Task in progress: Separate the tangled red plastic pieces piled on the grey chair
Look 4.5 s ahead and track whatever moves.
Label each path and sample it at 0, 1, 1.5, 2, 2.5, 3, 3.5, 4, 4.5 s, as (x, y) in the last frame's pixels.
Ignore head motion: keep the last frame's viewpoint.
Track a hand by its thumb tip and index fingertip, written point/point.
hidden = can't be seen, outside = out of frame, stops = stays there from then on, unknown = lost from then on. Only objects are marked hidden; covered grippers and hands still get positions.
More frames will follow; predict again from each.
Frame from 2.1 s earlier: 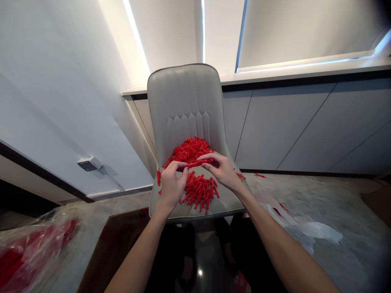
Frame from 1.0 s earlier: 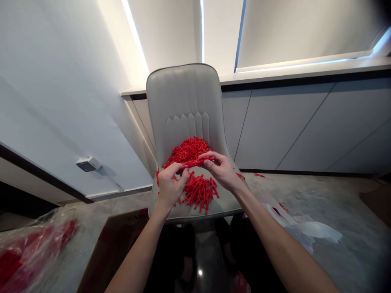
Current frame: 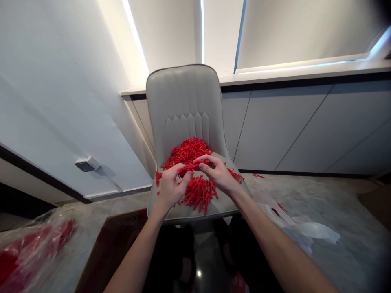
left hand: (190, 171)/(191, 178) (190, 169)/(189, 169) (189, 169)/(187, 173) (192, 168)/(194, 179) (193, 170)/(197, 174) (192, 169)/(196, 175) (191, 169)/(192, 168) (183, 169)/(182, 164) (188, 169)/(188, 178)
right hand: (198, 165)/(193, 162) (192, 171)/(190, 166) (188, 170)/(190, 169) (192, 170)/(186, 165) (197, 166)/(194, 164) (194, 163)/(194, 167) (195, 165)/(190, 161) (198, 163)/(194, 159) (208, 150)/(200, 160)

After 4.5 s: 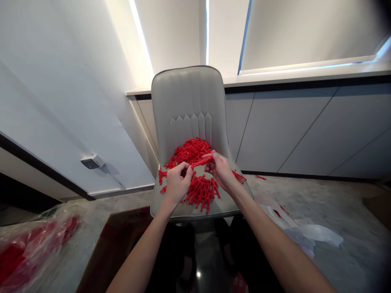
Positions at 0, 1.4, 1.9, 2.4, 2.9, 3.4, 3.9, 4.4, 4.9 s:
small bundle of red plastic sticks: (201, 162) hidden (168, 185) stops
right hand: (211, 150)/(203, 159) (215, 163)/(214, 163) (192, 169)/(189, 171) unknown

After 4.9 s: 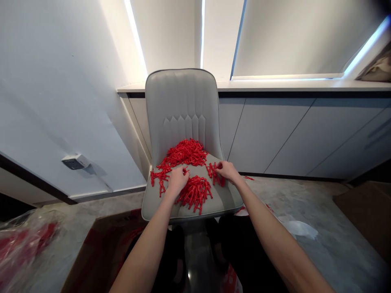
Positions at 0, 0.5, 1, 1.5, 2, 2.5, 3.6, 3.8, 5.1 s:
tangled cluster of red plastic sticks: (211, 171) (211, 171) (211, 166) (200, 169) (209, 165) (208, 166) (200, 162) (199, 163) (192, 165)
left hand: (188, 172)/(186, 174) (185, 169)/(186, 171) (187, 168)/(187, 168) (194, 171)/(197, 167) (188, 164)/(188, 167) (191, 166)/(190, 169) (194, 165)/(193, 168) (195, 165)/(194, 167) (191, 161)/(190, 162)
right hand: (215, 169)/(216, 169) (213, 168)/(215, 166) (214, 166)/(214, 162) (204, 170)/(202, 168) (208, 156)/(209, 157) (204, 156)/(205, 156) (202, 155)/(202, 156) (201, 154)/(203, 154) (195, 161)/(192, 162)

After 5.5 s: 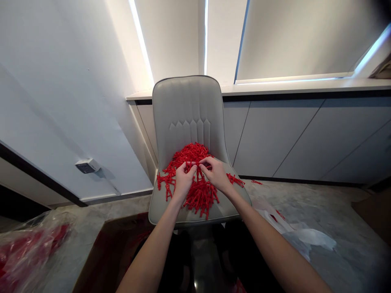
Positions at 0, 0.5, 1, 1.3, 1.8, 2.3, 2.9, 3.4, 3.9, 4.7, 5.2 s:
tangled cluster of red plastic sticks: (198, 170) (194, 167) (191, 168) (192, 167) (198, 164) (204, 161) (207, 156) (205, 159) (194, 161) stops
left hand: (197, 165)/(196, 164) (193, 163)/(190, 162) (190, 163)/(187, 161) (187, 161)/(188, 160) (191, 164)/(189, 162) (199, 172)/(206, 168) (198, 169)/(206, 167) (200, 168)/(197, 164) (192, 164)/(186, 154) (194, 165)/(189, 154) (194, 166)/(191, 156)
right hand: (200, 165)/(198, 166) (199, 166)/(197, 165) (194, 171)/(194, 169) (195, 170)/(194, 166) (205, 160)/(205, 158) (208, 157)/(207, 155) (210, 156)/(212, 155) (210, 156)/(211, 154) (199, 165)/(196, 158) (197, 166)/(193, 154) (197, 168)/(192, 155)

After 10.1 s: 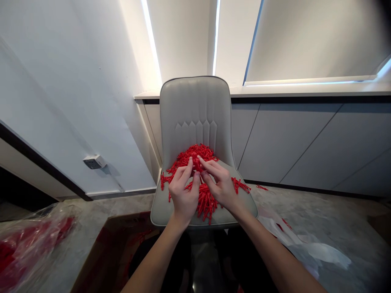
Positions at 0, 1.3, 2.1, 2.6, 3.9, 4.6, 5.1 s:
tangled cluster of red plastic sticks: (196, 163) (188, 168) (192, 168) (193, 168) (186, 169) stops
left hand: (197, 174)/(195, 158) (186, 164)/(188, 164) (188, 165)/(189, 163) (195, 168)/(193, 163) (184, 163)/(182, 161) stops
right hand: (203, 172)/(197, 156) (201, 176)/(189, 165) (196, 175)/(197, 185) (200, 174)/(196, 182) (195, 179)/(194, 185) (198, 178)/(201, 186) (197, 175)/(198, 177)

